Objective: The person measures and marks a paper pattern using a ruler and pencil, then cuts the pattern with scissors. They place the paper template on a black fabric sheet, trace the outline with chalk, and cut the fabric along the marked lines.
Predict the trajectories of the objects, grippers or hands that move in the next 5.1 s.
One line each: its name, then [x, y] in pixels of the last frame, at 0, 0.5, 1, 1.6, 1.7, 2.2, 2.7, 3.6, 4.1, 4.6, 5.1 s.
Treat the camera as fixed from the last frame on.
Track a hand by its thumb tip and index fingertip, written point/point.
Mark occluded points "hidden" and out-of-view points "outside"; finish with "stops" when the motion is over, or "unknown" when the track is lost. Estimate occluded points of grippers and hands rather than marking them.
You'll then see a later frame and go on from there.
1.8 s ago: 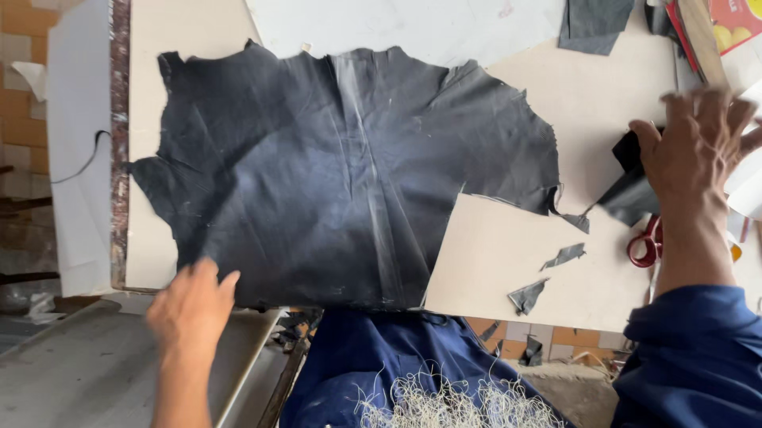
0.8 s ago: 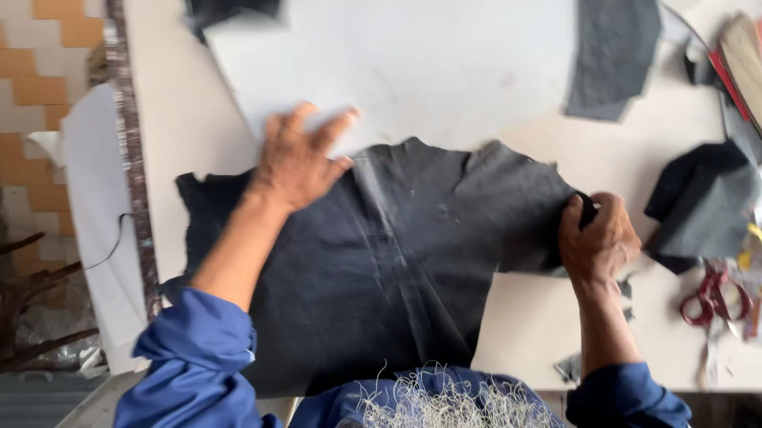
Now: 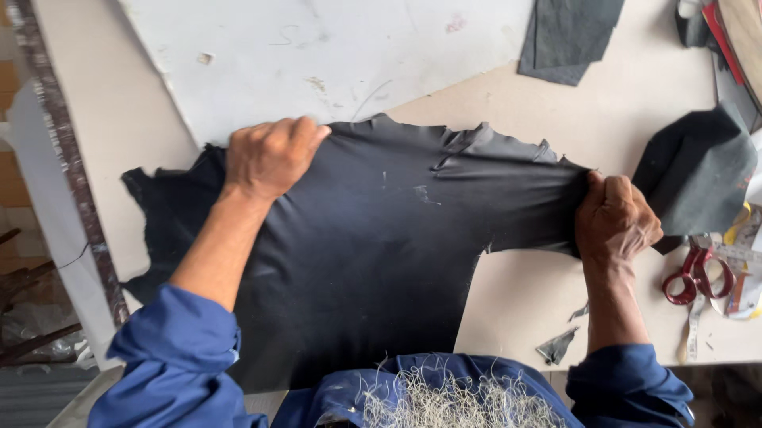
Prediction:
large black leather hide: [357, 244] [373, 255] [373, 255] [373, 255] [373, 255] [373, 255] [373, 255] [373, 255] [371, 220] [355, 214] [368, 235]
chalk-marked black rectangular template: hidden hidden hidden [524, 246] [527, 235] [520, 208] [512, 204] [502, 194] stops
right hand: [595, 182]/[606, 212] [598, 257]/[612, 257] [600, 297]/[676, 270] [600, 277]/[601, 251] [620, 245]/[627, 221] [623, 224]/[654, 217] [620, 220]/[656, 214] [611, 215]/[645, 205] [459, 181]/[466, 167] [445, 174]/[443, 144] [455, 192]/[462, 156]

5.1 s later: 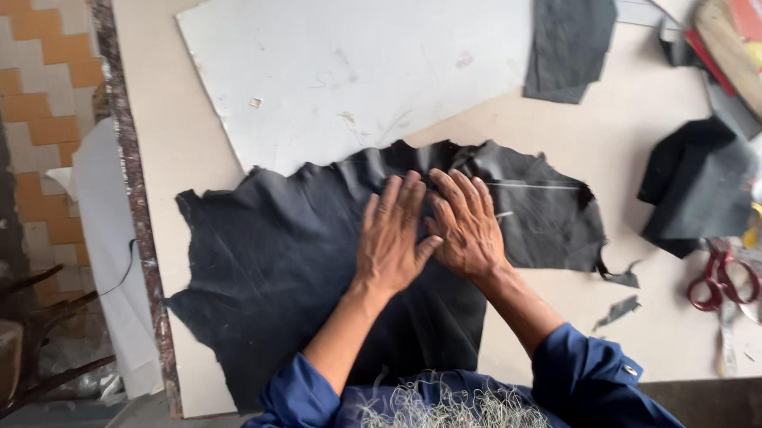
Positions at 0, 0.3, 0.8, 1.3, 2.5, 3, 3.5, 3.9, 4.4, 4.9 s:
red-handled scissors: [720, 262] [720, 262] [720, 262] [727, 252] [607, 332] [610, 317] [616, 275] [655, 285] [586, 306] [547, 279]
ragged black leather strip: hidden hidden hidden hidden hidden hidden [659, 277] [668, 312] [634, 395] [634, 395]
left hand: [443, 239]/[420, 185] [449, 248]/[424, 189] [470, 261]/[453, 210] [574, 284]/[585, 238] [586, 257]/[600, 212] [585, 257]/[601, 212] [588, 257]/[603, 214] [569, 264]/[582, 222] [424, 270]/[431, 243] [421, 268]/[432, 240]
right hand: [428, 224]/[430, 191] [551, 254]/[585, 207] [746, 292]/[752, 281] [741, 307]/outside [608, 363]/[599, 383] [607, 343]/[601, 363] [616, 309]/[611, 334] [669, 312]/[655, 333] [640, 339]/[645, 358] [573, 333]/[603, 320]

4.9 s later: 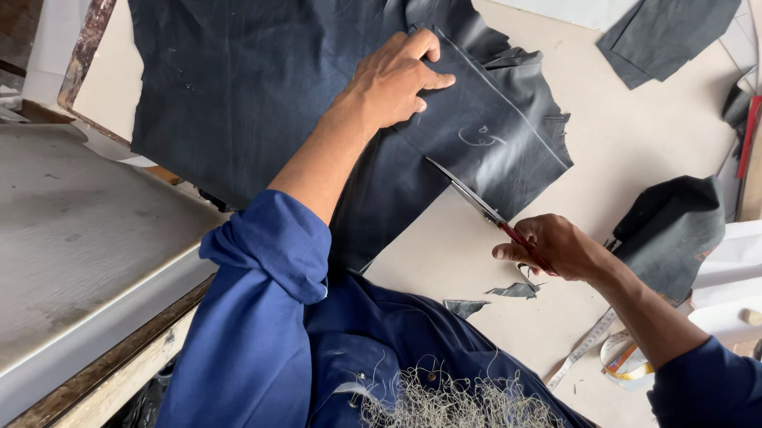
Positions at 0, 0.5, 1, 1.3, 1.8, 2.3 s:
red-handled scissors: [498, 220] [477, 201] [452, 176] [428, 148] [401, 175] [353, 154]
left hand: [419, 104]/[450, 81] [424, 72]/[457, 77] [432, 71]/[452, 66] [433, 67]/[454, 69] [439, 57]/[481, 84] [477, 79]/[487, 83]
right hand: [497, 249]/[524, 261] [477, 236]/[508, 246] [446, 211]/[483, 224] [421, 181]/[462, 198] [368, 208]/[414, 228] [328, 169]/[309, 193]

